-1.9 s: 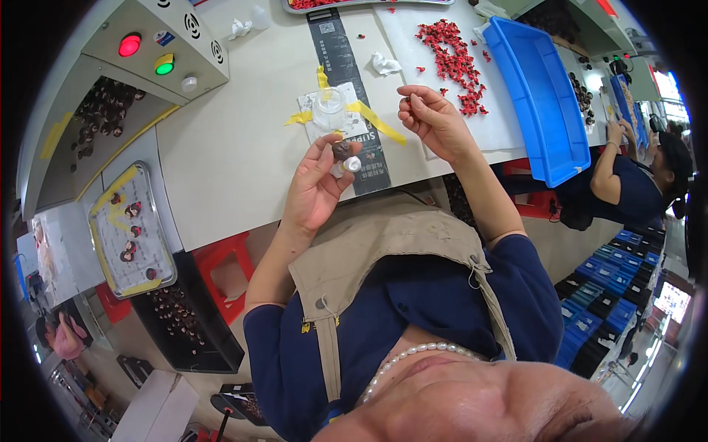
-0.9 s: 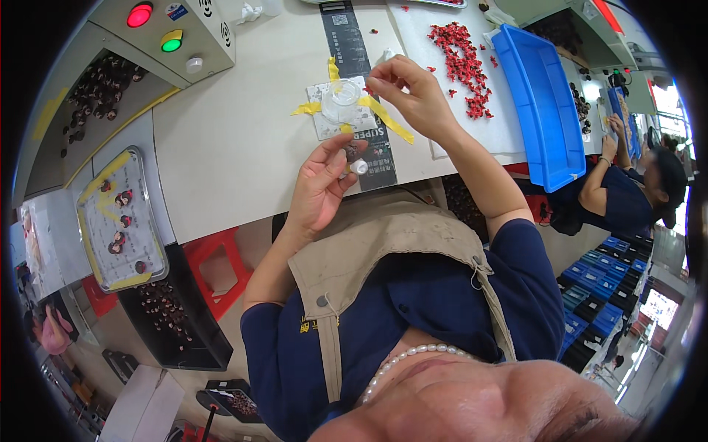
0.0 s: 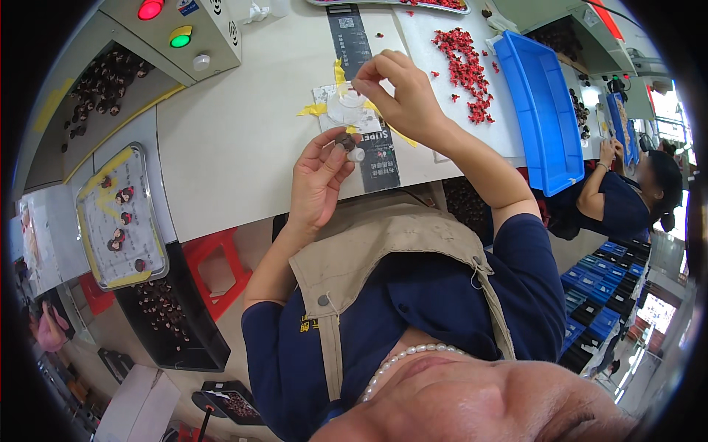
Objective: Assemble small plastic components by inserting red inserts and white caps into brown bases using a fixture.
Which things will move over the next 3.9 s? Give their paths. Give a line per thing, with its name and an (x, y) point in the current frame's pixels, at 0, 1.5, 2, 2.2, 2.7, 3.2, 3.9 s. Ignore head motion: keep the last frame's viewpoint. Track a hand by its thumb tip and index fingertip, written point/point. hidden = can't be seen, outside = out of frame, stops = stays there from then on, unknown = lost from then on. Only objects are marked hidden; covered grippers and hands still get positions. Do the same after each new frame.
brown doll head: (345, 141) (368, 138) (296, 123) (151, 163) hidden hidden hidden
small red plastic insert: (356, 91) (376, 138) hidden hidden hidden hidden hidden
handful of brown doll heads: hidden hidden hidden hidden hidden (154, 45) (172, 100)
left hand: (339, 149)/(341, 128) (368, 148)/(366, 127) (297, 131)/(291, 113) (155, 164)/(147, 160) (164, 65)/(153, 70) (183, 30)/(166, 30) (194, 90)/(185, 81)
right hand: (360, 84)/(366, 81) (382, 136)/(389, 135) (447, 93)/(449, 86) (453, 94)/(454, 86) (452, 87)/(453, 84) stops

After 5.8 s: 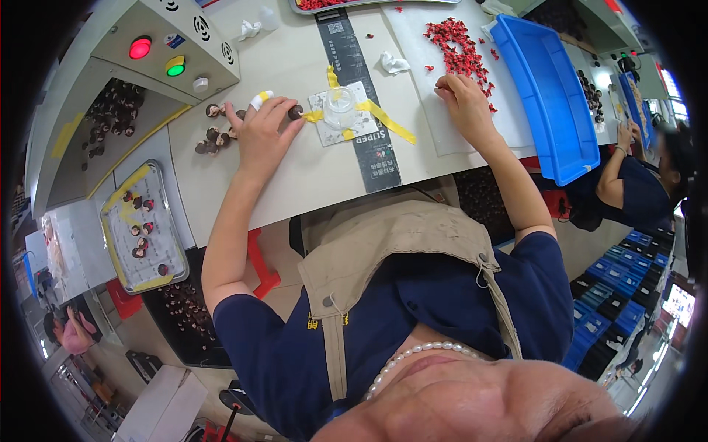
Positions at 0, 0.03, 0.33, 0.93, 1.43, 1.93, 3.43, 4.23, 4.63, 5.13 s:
brown doll head: (295, 112) (293, 112) (304, 135) (336, 148) (339, 151) (347, 149) (359, 146) (175, 183) (133, 198) (217, 162)
small red plastic insert: hidden hidden (421, 99) (356, 99) (345, 97) (344, 97) (366, 144) hidden hidden (213, 169)
left hand: (299, 124)/(294, 99) (297, 124)/(294, 99) (302, 143)/(306, 118) (333, 155)/(338, 134) (331, 155)/(340, 134) (340, 153)/(344, 133) (358, 154)/(353, 132) (237, 152)/(227, 136) (135, 200)/(129, 194) (197, 177)/(207, 146)
right hand: (440, 90)/(440, 85) (440, 90)/(440, 84) (426, 94)/(423, 89) (359, 95)/(363, 90) (350, 90)/(354, 87) (349, 90)/(350, 89) (374, 137)/(377, 134) (446, 84)/(446, 80) (448, 73)/(457, 71) (457, 76)/(455, 70)

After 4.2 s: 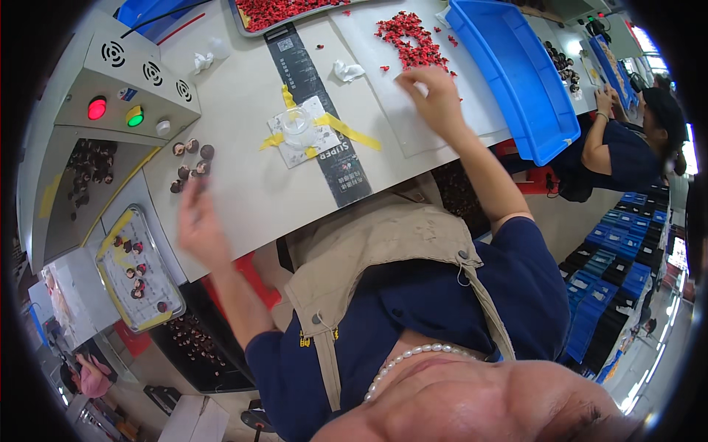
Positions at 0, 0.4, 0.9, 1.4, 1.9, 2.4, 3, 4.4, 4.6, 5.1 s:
brown doll head: (157, 229) (122, 248) (189, 206) (186, 217) (118, 247) hidden hidden hidden hidden hidden
brown doll head: (179, 149) (179, 149) (179, 149) (179, 149) (179, 149) (171, 148) (264, 184) (302, 165) (307, 164) (314, 167)
small red plastic insert: hidden hidden (405, 68) (403, 77) (405, 85) (408, 93) (311, 113) (302, 154) (311, 157) (322, 163)
left hand: (206, 192)/(195, 178) (125, 249)/(118, 244) (173, 224)/(177, 192) (169, 230)/(177, 208) (132, 237)/(125, 238) (182, 148)/(175, 139) (262, 190)/(259, 171) (298, 172)/(298, 151) (305, 170)/(303, 150) (316, 175)/(307, 154)
right hand: (401, 82)/(401, 78) (404, 69)/(414, 66) (413, 71)/(410, 65) (409, 78)/(406, 71) (411, 81)/(409, 75) (413, 94)/(411, 87) (314, 108)/(317, 104) (311, 151)/(314, 147) (316, 153)/(319, 149) (330, 156)/(330, 152)

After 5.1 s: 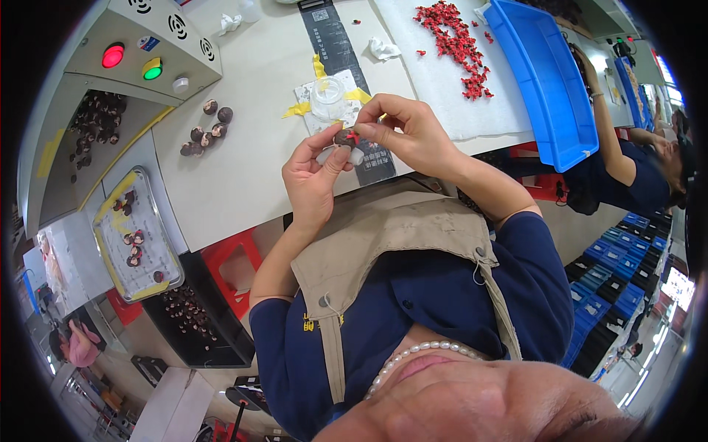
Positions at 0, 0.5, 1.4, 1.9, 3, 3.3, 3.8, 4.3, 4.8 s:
brown doll head: (345, 138) (352, 137) (119, 217) hidden hidden hidden hidden hidden hidden
brown doll head: (210, 107) (210, 107) (210, 107) (204, 101) (329, 140) (341, 138) (338, 136) (349, 132) (366, 134)
small red plastic insert: hidden hidden hidden (409, 65) (335, 100) (344, 130) (344, 129) (343, 128) (358, 130)
left hand: (345, 147)/(337, 125) (355, 149)/(344, 125) (133, 212)/(124, 209) (212, 108)/(209, 89) (326, 147)/(326, 124) (337, 145)/(333, 122) (339, 144)/(332, 122) (333, 134)/(353, 114) (338, 128)/(370, 118)
right hand: (363, 129)/(363, 126) (366, 134)/(370, 129) (423, 55)/(428, 54) (412, 68)/(414, 63) (335, 91)/(342, 88) (346, 122)/(354, 121) (346, 128)/(356, 127) (351, 145)/(352, 119) (366, 150)/(374, 113)

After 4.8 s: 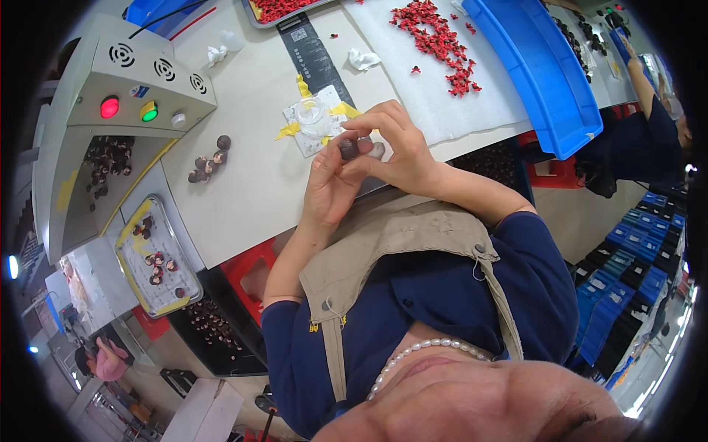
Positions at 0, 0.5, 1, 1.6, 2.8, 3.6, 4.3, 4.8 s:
brown doll head: (350, 148) (155, 261) hidden hidden hidden hidden hidden hidden
brown doll head: (223, 143) (223, 143) (223, 143) (262, 143) (323, 153) (328, 148) (329, 144) (349, 143)
small red plastic insert: (415, 70) (415, 70) (411, 72) (348, 100) (318, 105) (337, 143) (333, 139) hidden
left hand: (323, 145)/(355, 131) (157, 257)/(152, 258) (169, 192)/(156, 187) (268, 147)/(263, 133) (315, 158)/(317, 135) (325, 154)/(322, 135) (325, 147)/(328, 128) (330, 139)/(356, 127)
right hand: (352, 163)/(352, 128) (426, 72)/(427, 62) (414, 72)/(423, 69) (354, 94)/(355, 92) (320, 100)/(326, 96) (341, 135)/(347, 132) (341, 144)/(345, 137) (352, 158)/(357, 131)

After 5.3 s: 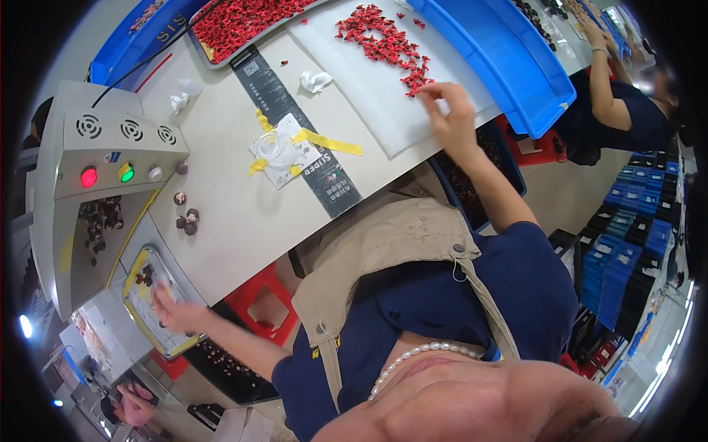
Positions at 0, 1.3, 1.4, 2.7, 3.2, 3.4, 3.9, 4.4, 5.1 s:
brown doll head: (179, 199) (273, 201) (280, 200) (291, 181) (299, 180) (296, 181) (300, 185) (152, 321) hidden
small red plastic insert: (418, 93) (310, 126) (304, 128) (290, 174) (301, 176) hidden hidden hidden hidden
small red plastic insert: hidden hidden hidden hidden hidden hidden hidden (408, 93) (348, 115)
left hand: (164, 283)/(158, 280) (271, 205)/(267, 186) (282, 204)/(278, 185) (293, 189)/(285, 168) (309, 185)/(293, 165) (291, 181)/(294, 159) (283, 189)/(292, 159) (156, 317)/(148, 321) (189, 168)/(178, 157)
right hand: (422, 97)/(424, 90) (311, 116)/(309, 116) (302, 119)/(300, 119) (291, 169)/(297, 164) (304, 173)/(310, 168) (306, 180)/(303, 169) (304, 203)/(296, 170) (420, 94)/(418, 87) (355, 110)/(351, 109)

